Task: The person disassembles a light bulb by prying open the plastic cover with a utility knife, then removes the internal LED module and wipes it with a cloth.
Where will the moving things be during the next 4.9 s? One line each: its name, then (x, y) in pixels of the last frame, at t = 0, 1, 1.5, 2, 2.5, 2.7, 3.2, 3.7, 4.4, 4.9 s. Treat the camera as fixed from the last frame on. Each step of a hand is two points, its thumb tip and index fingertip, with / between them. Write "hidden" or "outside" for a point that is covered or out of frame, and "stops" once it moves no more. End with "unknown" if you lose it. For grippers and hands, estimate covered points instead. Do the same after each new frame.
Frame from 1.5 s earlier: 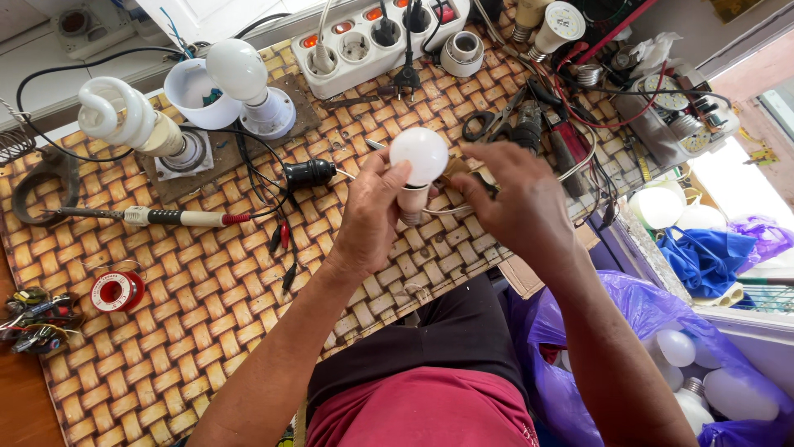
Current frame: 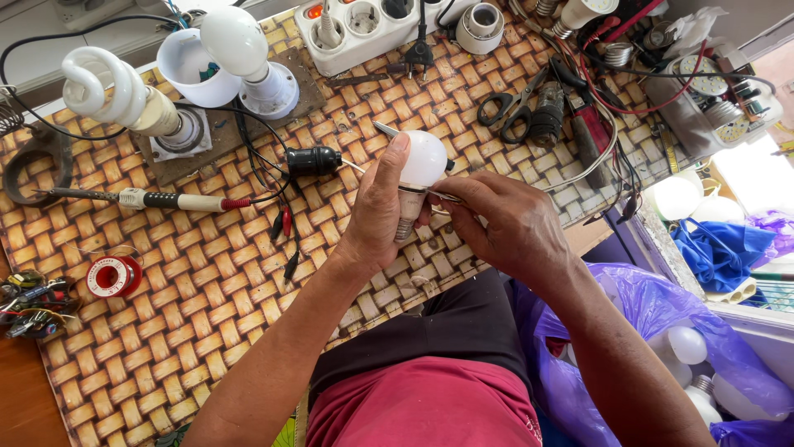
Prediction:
bulb base with LED module: (408, 211) (416, 212) (423, 223) (416, 214) (417, 223) (418, 226) (417, 224) (422, 232) (423, 219) (422, 225)
black and yellow utility knife: (447, 199) (450, 199) (449, 204) (452, 203) (448, 205) (447, 208) (448, 206) (576, 235) (444, 198) (447, 202)
left hand: (401, 138)/(435, 165) (411, 138)/(443, 156) (435, 159)/(433, 146) (421, 153)/(440, 152) (444, 165)/(443, 144) (448, 171)/(440, 144) (431, 152)/(450, 141) (452, 171)/(433, 143) (442, 159)/(431, 133) (442, 167)/(436, 143)
right hand: (443, 197)/(434, 178) (444, 204)/(444, 184) (448, 210)/(446, 191) (450, 206)/(445, 183) (447, 210)/(442, 192) (446, 213)/(445, 195) (446, 211)/(444, 195) (446, 210)/(446, 193) (445, 205)/(446, 185) (446, 211)/(445, 197)

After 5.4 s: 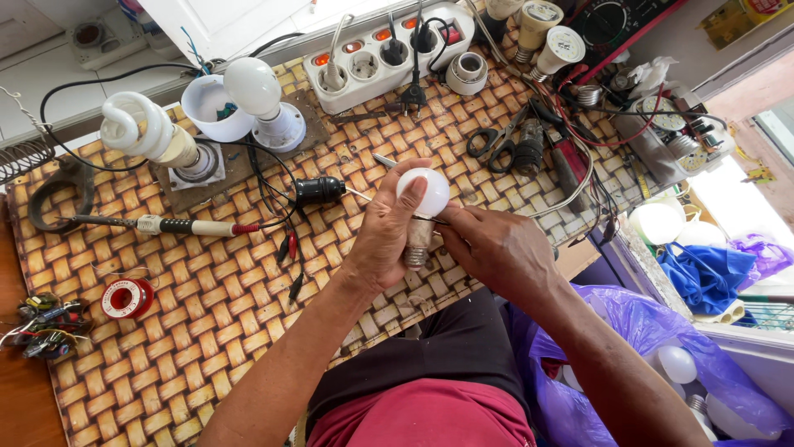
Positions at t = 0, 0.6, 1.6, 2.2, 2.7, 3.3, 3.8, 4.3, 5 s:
white plastic bulb dome: (423, 191) (421, 192) (416, 185) (418, 185) (412, 184) (414, 188) (446, 178) (461, 184) (466, 198)
bulb base with LED module: (418, 241) (415, 241) (416, 238) (419, 237) (413, 239) (414, 224) (415, 209) (417, 198) (424, 216)
black and yellow utility knife: (438, 221) (437, 222) (432, 215) (432, 216) (427, 216) (445, 174) (509, 183) stops
left hand: (419, 176)/(427, 159) (418, 180)/(426, 163) (427, 181)/(413, 159) (431, 183)/(410, 151) (417, 172)/(411, 157) (443, 195)/(419, 162) (439, 215)/(416, 153) (433, 215)/(416, 178) (426, 230)/(435, 195)
right hand: (441, 229)/(436, 212) (437, 225)/(436, 210) (433, 217)/(432, 206) (435, 219)/(434, 207) (430, 217)/(428, 205) (450, 182)/(452, 156) (449, 184)/(447, 152) (470, 208)/(466, 149) (503, 196)/(451, 180)

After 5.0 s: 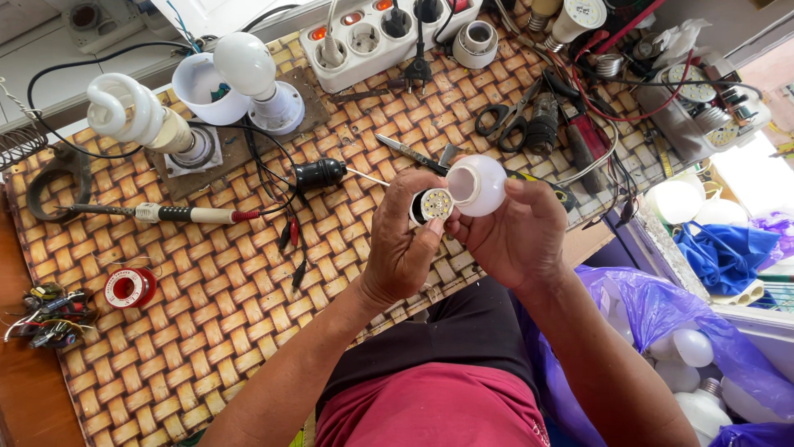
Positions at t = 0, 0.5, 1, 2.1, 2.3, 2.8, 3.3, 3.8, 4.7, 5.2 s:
white plastic bulb dome: (476, 185) (459, 177) (466, 168) stops
bulb base with LED module: (432, 206) (435, 215) (436, 209) (453, 192) (453, 194) (454, 196) (450, 198) (445, 194) (451, 193) (459, 194)
left hand: (435, 220)/(444, 183) (448, 226)/(443, 184) (460, 218)/(441, 183) (439, 188)/(456, 156) (441, 188)/(457, 157) (444, 192)/(459, 162) (440, 193)/(455, 167) (437, 189)/(449, 165) (457, 205)/(454, 164) (472, 210)/(466, 164)
right hand: (516, 183)/(460, 166) (449, 200)/(467, 143) (465, 203)/(460, 196) (465, 195)/(463, 178) (463, 197)/(464, 178) (461, 204)/(461, 182) (456, 201)/(459, 185) (457, 201)/(455, 190) (457, 189)/(460, 188) (468, 194)/(465, 188)

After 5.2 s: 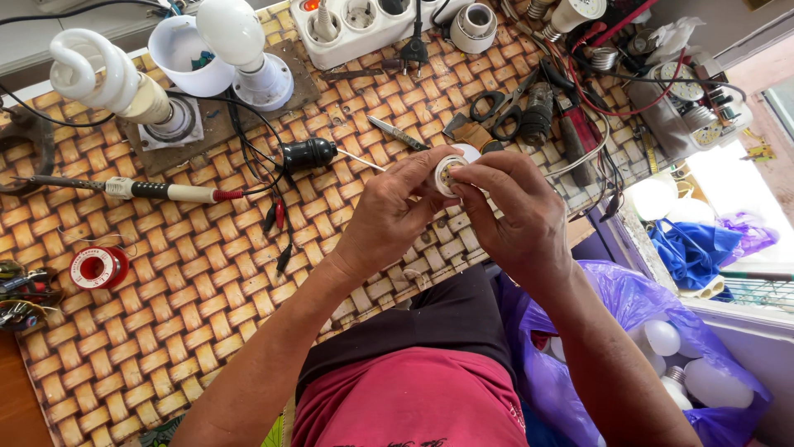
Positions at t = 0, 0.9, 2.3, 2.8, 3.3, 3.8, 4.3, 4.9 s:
white plastic bulb dome: (465, 153) (465, 153) (465, 153) (465, 153) (465, 153) (440, 158) (419, 163) (433, 158)
bulb base with LED module: (450, 176) (441, 190) (417, 164) (420, 172) (414, 160) (380, 140) (339, 135) (366, 142)
left hand: (462, 193)/(459, 146) (428, 200)/(455, 160) (413, 160)/(423, 130) (415, 164)/(427, 141) (403, 156)/(415, 131) (373, 140)/(386, 112) (334, 126)/(342, 105) (382, 155)/(362, 120)
right hand: (460, 176)/(457, 170) (466, 182)/(459, 175) (435, 160)/(435, 141) (421, 168)/(427, 154) (412, 168)/(417, 141) (416, 155)/(418, 135) (395, 176)/(400, 127) (428, 146)/(434, 109)

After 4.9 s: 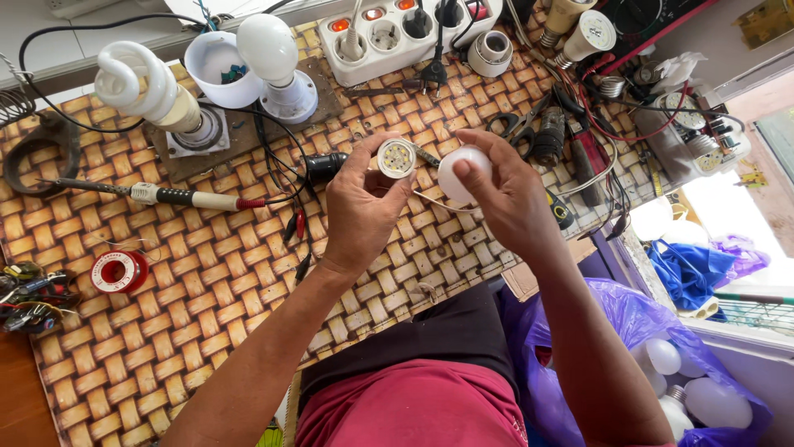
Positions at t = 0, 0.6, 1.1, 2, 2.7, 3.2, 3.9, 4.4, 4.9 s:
white plastic bulb dome: (464, 175) (470, 348) (470, 348) hidden hidden hidden hidden hidden hidden
bulb base with LED module: (396, 158) (433, 187) (416, 175) (421, 185) (419, 190) stops
metal tweezers with black grip: (428, 158) (428, 158) (428, 158) (472, 175) (457, 190) (445, 186) stops
left hand: (410, 170)/(393, 136) (442, 201)/(431, 162) (427, 189)/(419, 147) (430, 195)/(423, 161) (426, 199)/(425, 168) (417, 201)/(427, 176) (416, 205)/(423, 179) (418, 203)/(426, 180) (437, 198)/(429, 176)
right hand: (459, 164)/(464, 129) (481, 207)/(449, 212) (442, 172)/(438, 163) (472, 191)/(468, 173) (460, 194)/(458, 181) (451, 192)/(451, 180) (444, 192)/(442, 185) (445, 195)/(441, 185) (440, 193)/(436, 180)

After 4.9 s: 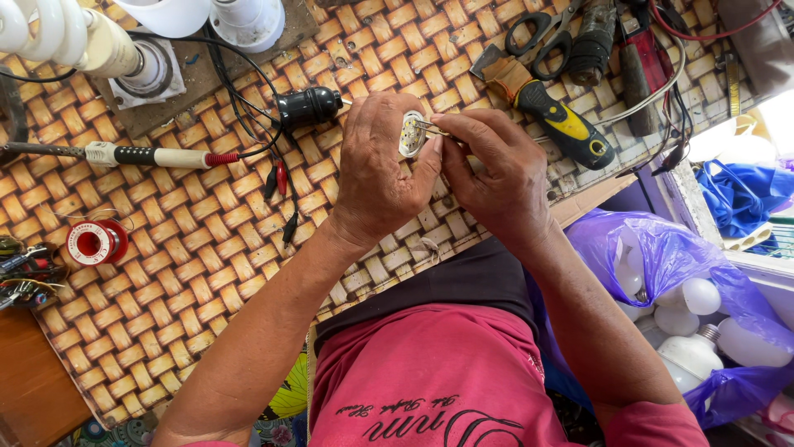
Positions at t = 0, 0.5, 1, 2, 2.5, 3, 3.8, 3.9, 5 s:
bulb base with LED module: (412, 134) (412, 135) (419, 132) (415, 133) (415, 133) (403, 134) (397, 124) (393, 111) (704, 262)
metal tweezers with black grip: (432, 129) (426, 128) (434, 119) (430, 123) (430, 125) (485, 112) (450, 116) (451, 112) (550, 137)
left hand: (436, 139)/(424, 110) (431, 132)/(422, 113) (435, 130)/(428, 115) (440, 131)/(431, 112) (436, 129)/(428, 116) (436, 132)/(413, 105) (439, 131)/(405, 100) (428, 120)/(400, 84) (724, 286)/(712, 244)
right hand: (439, 131)/(433, 116) (441, 131)/(431, 120) (442, 127)/(437, 113) (440, 133)/(436, 116) (438, 132)/(433, 118) (475, 104)/(477, 86) (445, 119)/(451, 87) (450, 117)/(454, 91) (780, 283)/(790, 274)

